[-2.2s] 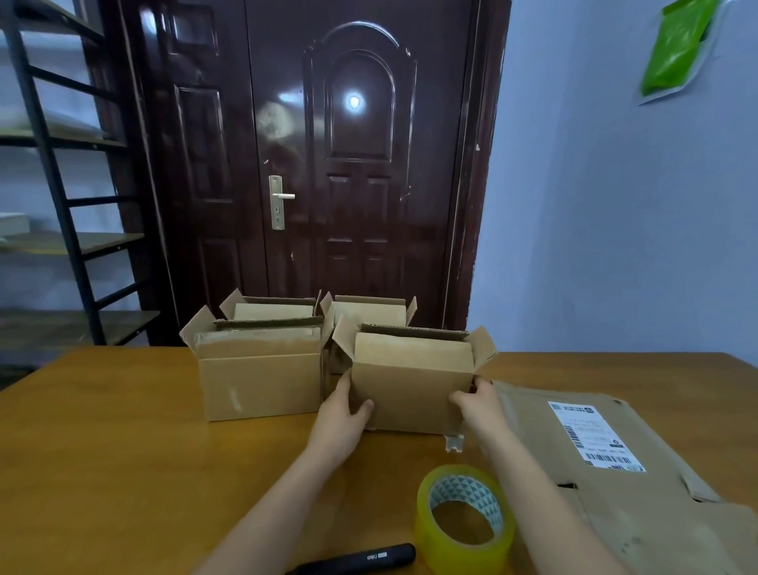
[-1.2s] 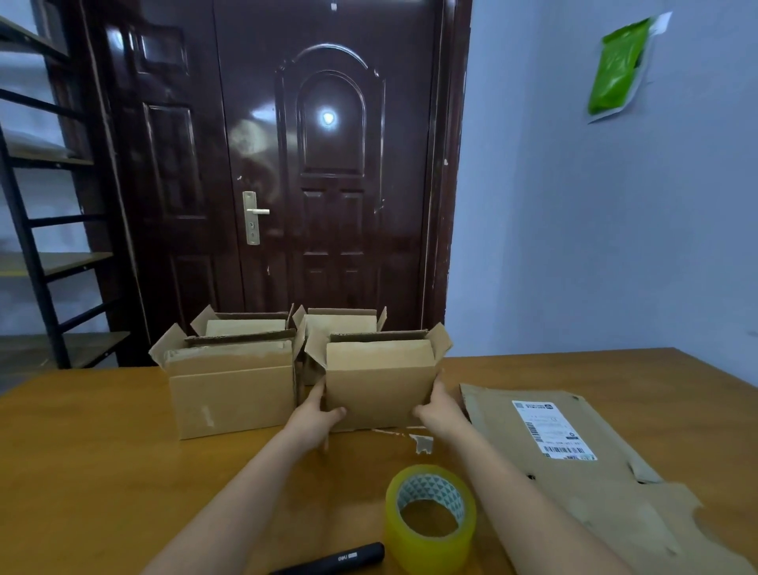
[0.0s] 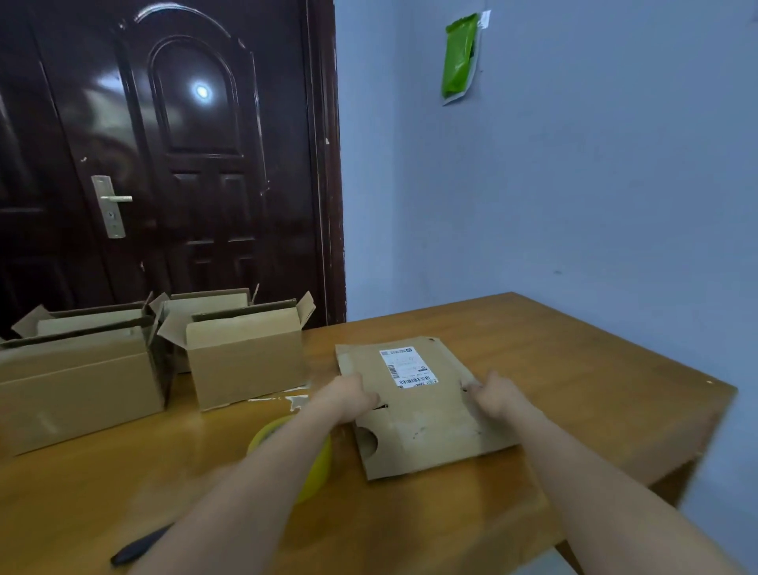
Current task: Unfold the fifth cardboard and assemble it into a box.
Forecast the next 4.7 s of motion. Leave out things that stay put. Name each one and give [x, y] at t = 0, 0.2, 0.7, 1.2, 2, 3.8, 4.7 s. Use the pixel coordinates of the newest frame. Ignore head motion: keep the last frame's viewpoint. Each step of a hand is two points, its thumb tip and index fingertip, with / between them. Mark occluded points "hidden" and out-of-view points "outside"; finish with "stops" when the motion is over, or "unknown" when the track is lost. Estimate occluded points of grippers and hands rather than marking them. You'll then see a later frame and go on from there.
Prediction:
cardboard box with shipping label: [420, 401] [424, 399] [442, 377] [439, 271] [82, 278] [65, 443] [82, 439]
left hand: [375, 393]/[357, 385] [373, 379]/[358, 372] [383, 343]/[389, 343] [373, 220]/[383, 224] outside outside outside
right hand: [470, 381]/[490, 379] [473, 375]/[484, 384] [500, 356]/[512, 362] [535, 281]/[539, 285] [296, 305]/[321, 286] [197, 404]/[164, 417] [187, 402]/[176, 409]

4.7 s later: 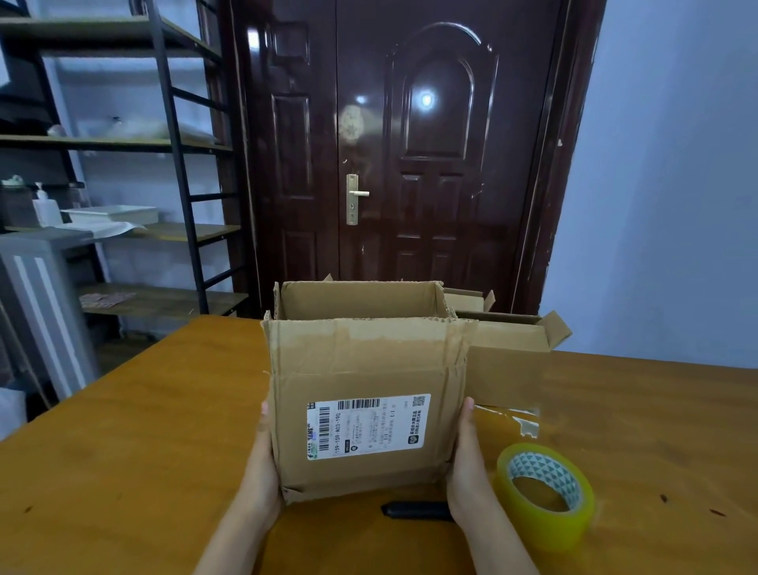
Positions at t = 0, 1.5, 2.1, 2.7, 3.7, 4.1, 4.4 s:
cardboard box with shipping label: [365, 394] [342, 404] [356, 410] [356, 416] [364, 423] stops
left hand: [271, 401]/[317, 400] [298, 356]/[283, 323] [316, 369]/[286, 327] [323, 370]/[301, 311] [392, 377]/[378, 350] stops
right hand: [463, 398]/[433, 396] [403, 366]/[390, 366] [416, 373]/[421, 342] [407, 376]/[433, 314] [582, 417]/[564, 391] [599, 527]/[582, 475] [598, 533]/[607, 528]

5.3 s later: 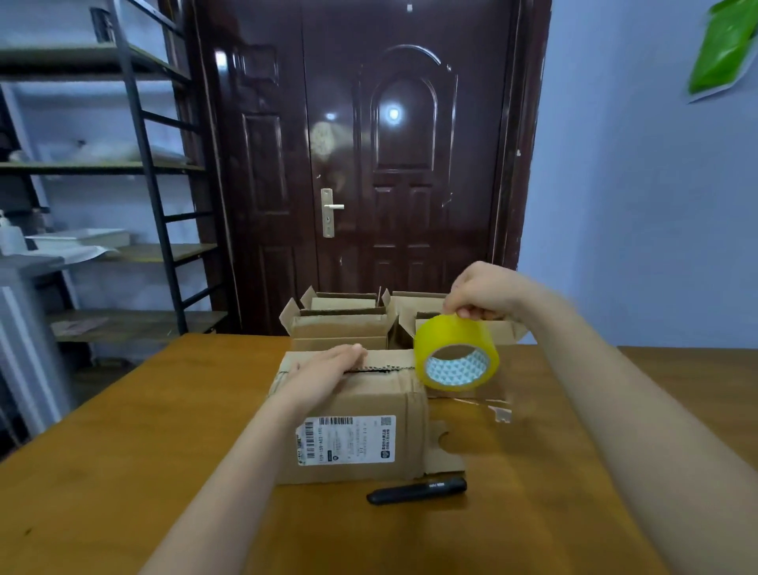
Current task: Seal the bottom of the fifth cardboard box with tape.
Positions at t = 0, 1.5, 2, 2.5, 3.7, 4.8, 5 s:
yellow tape roll: [456, 353] [372, 351] [354, 342] [378, 301] [525, 321] [501, 348] [496, 347]
left hand: [359, 340]/[373, 354] [348, 294]/[354, 312] [314, 307]/[324, 330] [327, 277]/[340, 280] [313, 273]/[324, 281] [313, 321]/[316, 338] [305, 317]/[315, 329]
right hand: [446, 315]/[459, 314] [318, 295]/[330, 300] [336, 284]/[349, 269] [388, 294]/[376, 237] [554, 320]/[536, 277] [520, 334]/[502, 305] [511, 332]/[498, 304]

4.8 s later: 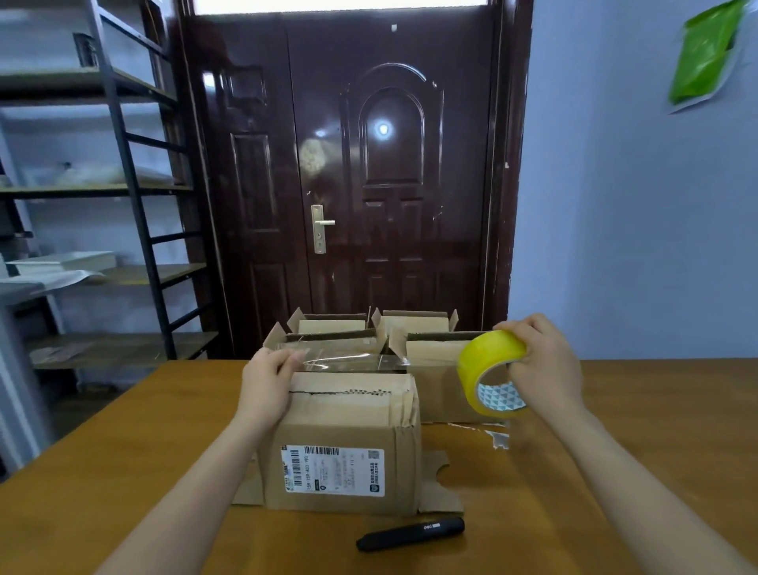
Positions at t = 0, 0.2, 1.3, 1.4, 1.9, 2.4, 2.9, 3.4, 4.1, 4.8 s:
yellow tape roll: [496, 373] [491, 373] [456, 406] [456, 406] [456, 408] [454, 411] [454, 418] [450, 416] [448, 414] [453, 445]
left hand: [297, 350]/[301, 368] [288, 347]/[300, 359] [263, 366]/[275, 367] [263, 366]/[275, 372] [265, 380]/[269, 385] [276, 400]/[287, 406] [269, 424]/[263, 397] [303, 358]/[281, 387] [394, 376]/[368, 358] [401, 385]/[377, 363]
right hand: [515, 358]/[495, 328] [506, 357]/[491, 327] [471, 411]/[456, 378] [463, 407]/[453, 373] [471, 401]/[455, 369] [479, 407]/[456, 370] [476, 415]/[459, 380] [475, 415]/[457, 388] [480, 412]/[461, 386] [457, 432]/[443, 389]

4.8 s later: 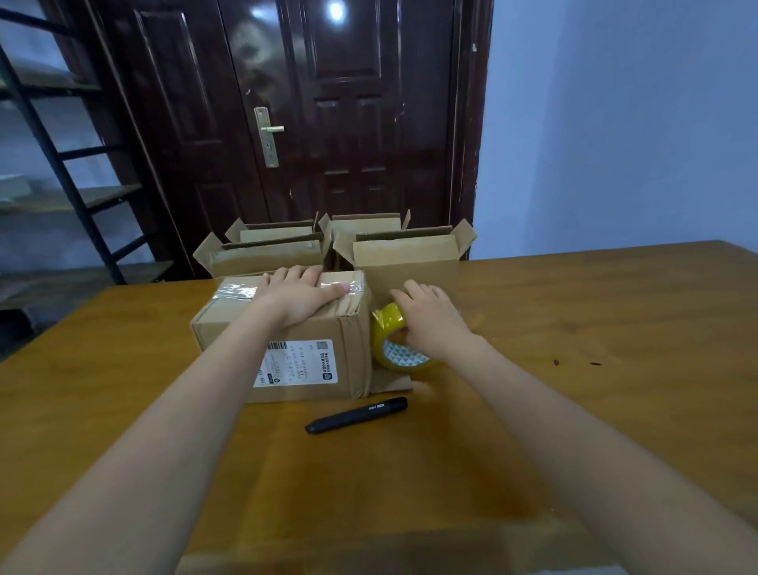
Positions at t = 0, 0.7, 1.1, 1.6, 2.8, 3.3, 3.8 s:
black utility knife: [356, 416] [355, 416] [408, 327] [408, 334] [409, 329] [413, 397] [367, 426]
left hand: [343, 283]/[321, 265] [345, 283]/[320, 266] [348, 283]/[336, 258] [360, 276]/[386, 295] [387, 283]/[392, 308] [382, 280]/[401, 297] [369, 266]/[391, 284]
right hand: [405, 324]/[391, 285] [370, 412]/[358, 393] [413, 349]/[401, 341] [415, 345]/[423, 371] [415, 326]/[435, 359] [417, 403]/[414, 416] [367, 351]/[369, 334]

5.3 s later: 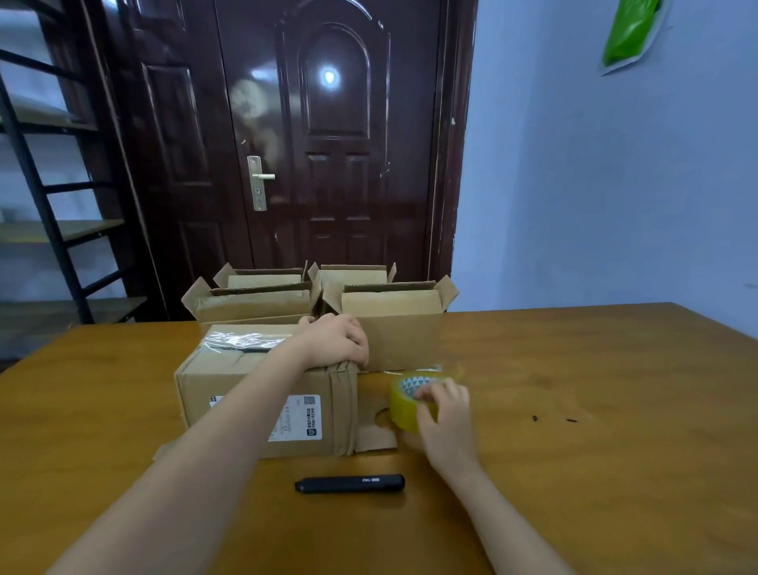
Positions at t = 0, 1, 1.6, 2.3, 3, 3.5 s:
cardboard box with shipping label: [275, 390] [271, 395] [272, 397] [273, 386] [294, 357] [295, 389]
yellow tape roll: [418, 402] [432, 411] stops
left hand: [366, 356]/[367, 363] [235, 324]/[215, 324] [238, 345]/[233, 366] [206, 334]/[202, 354] [223, 370]/[204, 339] [232, 416]/[211, 372]
right hand: [420, 406]/[414, 406] [328, 320]/[351, 313] [328, 329]/[345, 349] [360, 320]/[362, 295] [352, 349]/[379, 303] [338, 377]/[369, 338]

